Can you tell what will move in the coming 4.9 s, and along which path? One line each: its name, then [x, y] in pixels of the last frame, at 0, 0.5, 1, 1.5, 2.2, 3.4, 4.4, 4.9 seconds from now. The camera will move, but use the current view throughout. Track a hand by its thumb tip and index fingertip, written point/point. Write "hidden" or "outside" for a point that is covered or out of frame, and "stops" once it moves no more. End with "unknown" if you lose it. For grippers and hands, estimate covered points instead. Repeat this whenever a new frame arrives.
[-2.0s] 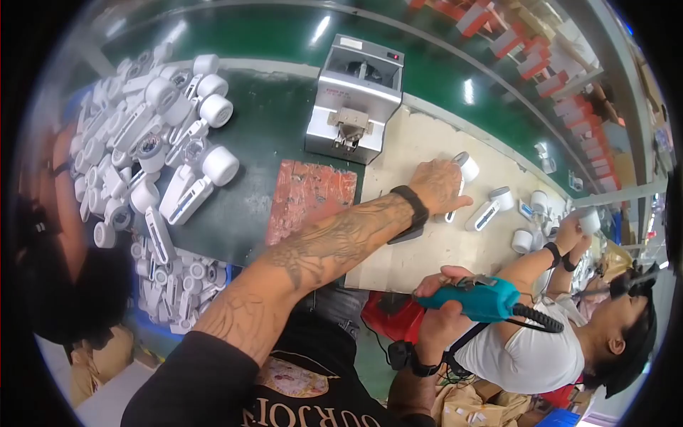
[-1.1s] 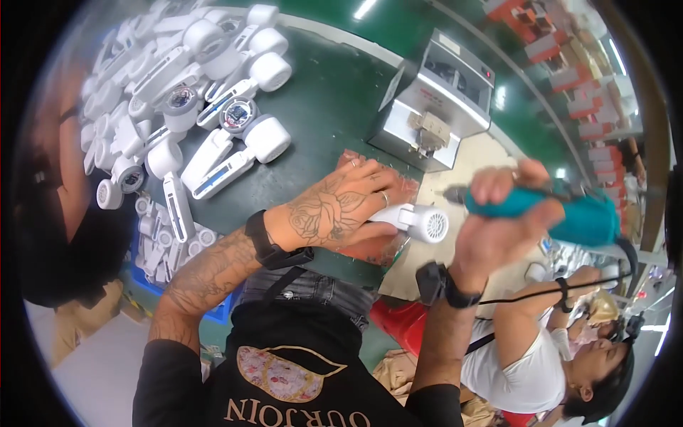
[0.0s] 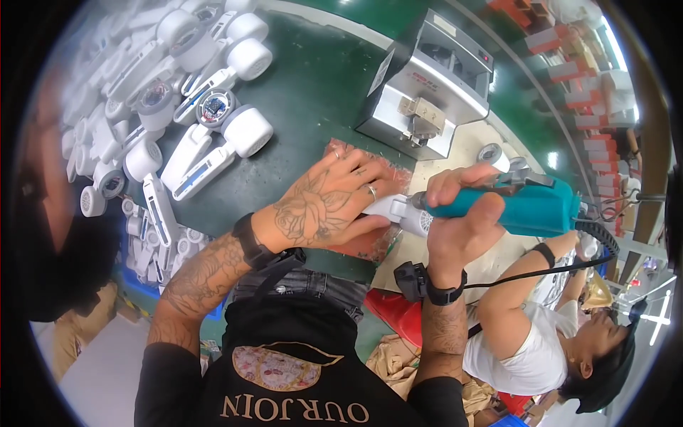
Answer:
teal electric screwdriver: [510, 208] [516, 189] [516, 120] [515, 240] [499, 213] [534, 233] [515, 190] [497, 245]
right hand: [506, 211]/[468, 170] [504, 182]/[470, 161] [492, 93]/[469, 91] [523, 251]/[485, 193] [453, 210]/[448, 195] [534, 221]/[536, 200] [510, 177]/[494, 171] [481, 236]/[490, 218]

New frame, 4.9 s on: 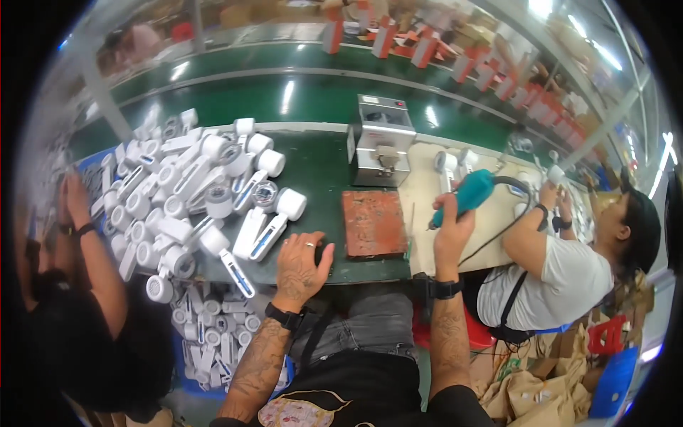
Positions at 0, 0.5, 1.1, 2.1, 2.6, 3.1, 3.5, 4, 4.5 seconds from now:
teal electric screwdriver: [465, 196] [460, 189] [471, 184] [482, 196] [475, 199] [473, 201] [475, 203] [486, 217] [496, 241]
left hand: [329, 247]/[323, 238] [323, 248]/[321, 242] [325, 234]/[323, 222] [293, 249]/[283, 230] [485, 366]/[495, 347] [483, 374]/[495, 358] [481, 376]/[497, 357] [441, 215]/[442, 221] [456, 188]/[433, 170]
right hand: [451, 196]/[452, 188] [444, 186]/[448, 178] [451, 182]/[455, 169] [465, 196]/[465, 181] [461, 199]/[459, 186] [458, 205]/[457, 189] [459, 206]/[459, 191] [470, 220]/[469, 205] [478, 247]/[476, 228]

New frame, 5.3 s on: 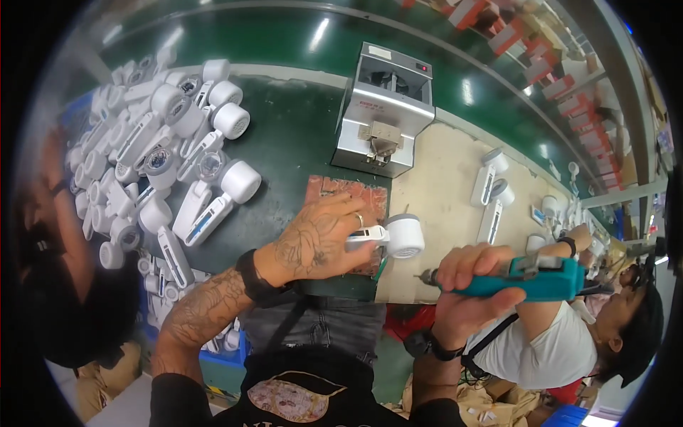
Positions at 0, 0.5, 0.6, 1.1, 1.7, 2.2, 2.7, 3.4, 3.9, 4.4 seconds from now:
teal electric screwdriver: [514, 279] [456, 111] [445, 108] [472, 186] [472, 196] [457, 190] [472, 168] [479, 186] [462, 222] [486, 236]
white handheld fan: [379, 236] [366, 233] [364, 232] [374, 229] [373, 229] [371, 230] [376, 228] [376, 228] [371, 230] [387, 250]
left hand: [369, 242]/[367, 229] [369, 246]/[375, 215] [368, 245]/[375, 212] [367, 242]/[372, 209] [367, 245]/[370, 209] [367, 246]/[372, 213] [370, 242]/[372, 210] [369, 238]/[374, 208] [368, 240]/[370, 213] [364, 262]/[367, 244]
right hand: [526, 302]/[479, 257] [431, 98]/[410, 99] [422, 99]/[404, 102] [449, 189]/[423, 163] [467, 200]/[428, 176] [437, 194]/[416, 181] [442, 155]/[417, 153] [463, 182]/[429, 163] [434, 227]/[416, 207] [492, 236]/[458, 214]

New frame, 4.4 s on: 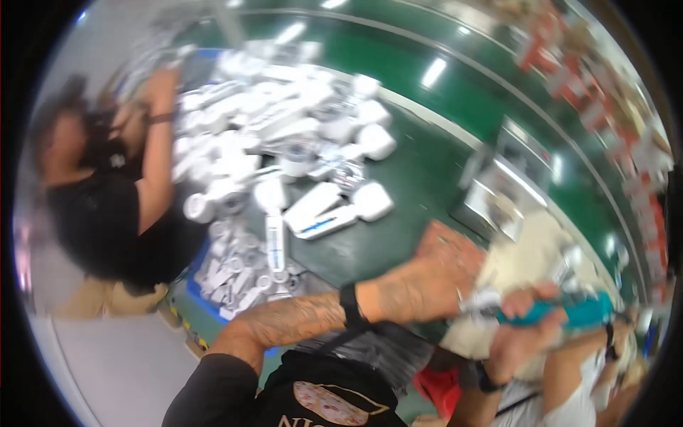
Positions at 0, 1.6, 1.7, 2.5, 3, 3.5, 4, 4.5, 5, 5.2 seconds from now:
teal electric screwdriver: [557, 311] [528, 381] [537, 374] [574, 213] [570, 249] [558, 269] [558, 272] [550, 259] [554, 204] [568, 248]
white handheld fan: hidden [573, 263] [576, 278] [488, 280] [486, 275] [489, 278] [491, 272] [487, 274] [479, 281] [482, 279]
left hand: [450, 305]/[460, 290] [552, 259]/[551, 247] [547, 271]/[545, 260] [460, 291]/[475, 267] [460, 289]/[475, 263] [462, 289]/[474, 265] [461, 289]/[473, 265] [460, 289]/[470, 262] [461, 291]/[475, 264] [461, 284]/[476, 259]
right hand: [562, 312]/[542, 288] [504, 386]/[512, 353] [514, 377]/[522, 347] [567, 202]/[546, 191] [556, 237]/[535, 223] [545, 268]/[526, 244] [539, 270]/[524, 248] [537, 252]/[522, 242] [536, 190]/[526, 189] [548, 237]/[535, 224]

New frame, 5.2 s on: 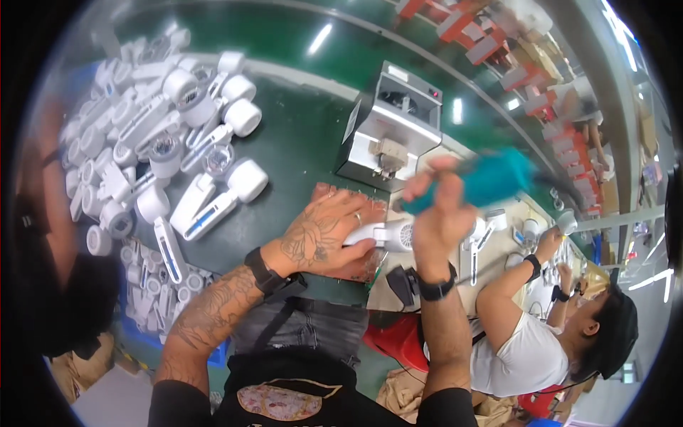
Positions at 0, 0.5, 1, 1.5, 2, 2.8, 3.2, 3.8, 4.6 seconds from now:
teal electric screwdriver: [476, 181] [471, 235] [457, 238] [470, 314] [470, 306] [489, 338] [488, 327] [497, 277] [478, 235]
white handheld fan: [378, 235] [375, 236] [377, 238] [260, 160] hidden hidden hidden hidden hidden
white handheld fan: [474, 250] [474, 250] [474, 250] [474, 250] [474, 250] [460, 241] [443, 226] [392, 241] [382, 244]
left hand: [368, 243]/[377, 214] [366, 244]/[375, 219] [369, 250]/[382, 220] [248, 184]/[246, 160] [109, 69]/[86, 59] [461, 269]/[466, 251] [430, 240]/[445, 217] [381, 251]/[385, 234] [375, 255]/[377, 234]
right hand: [448, 175]/[431, 164] [456, 242]/[433, 211] [437, 242]/[421, 229] [473, 340]/[450, 295] [453, 319]/[437, 272] [476, 352]/[465, 297] [477, 341]/[459, 290] [496, 291]/[457, 236] [463, 241]/[433, 198]

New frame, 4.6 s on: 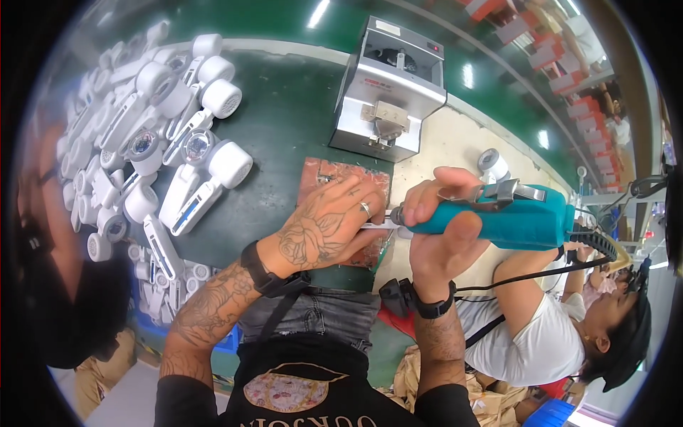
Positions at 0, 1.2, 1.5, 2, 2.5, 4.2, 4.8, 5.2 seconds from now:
teal electric screwdriver: [496, 217] [472, 89] [493, 145] [479, 180] [481, 157] [489, 227] [492, 315] [492, 318]
white handheld fan: [384, 223] [375, 212] [382, 213] [381, 213] [381, 210] [382, 227] [60, 129] hidden
left hand: [376, 236]/[376, 212] [375, 228]/[380, 193] [371, 222]/[374, 188] [372, 227]/[377, 192] [371, 222]/[376, 187] [365, 241]/[375, 221] [57, 117]/[59, 113] [374, 134]/[367, 123]
right hand: [477, 228]/[439, 168] [443, 74]/[418, 79] [469, 128]/[433, 117] [454, 176]/[430, 159] [458, 143]/[432, 139] [476, 226]/[451, 207] [486, 338]/[464, 282] [465, 337]/[450, 286]

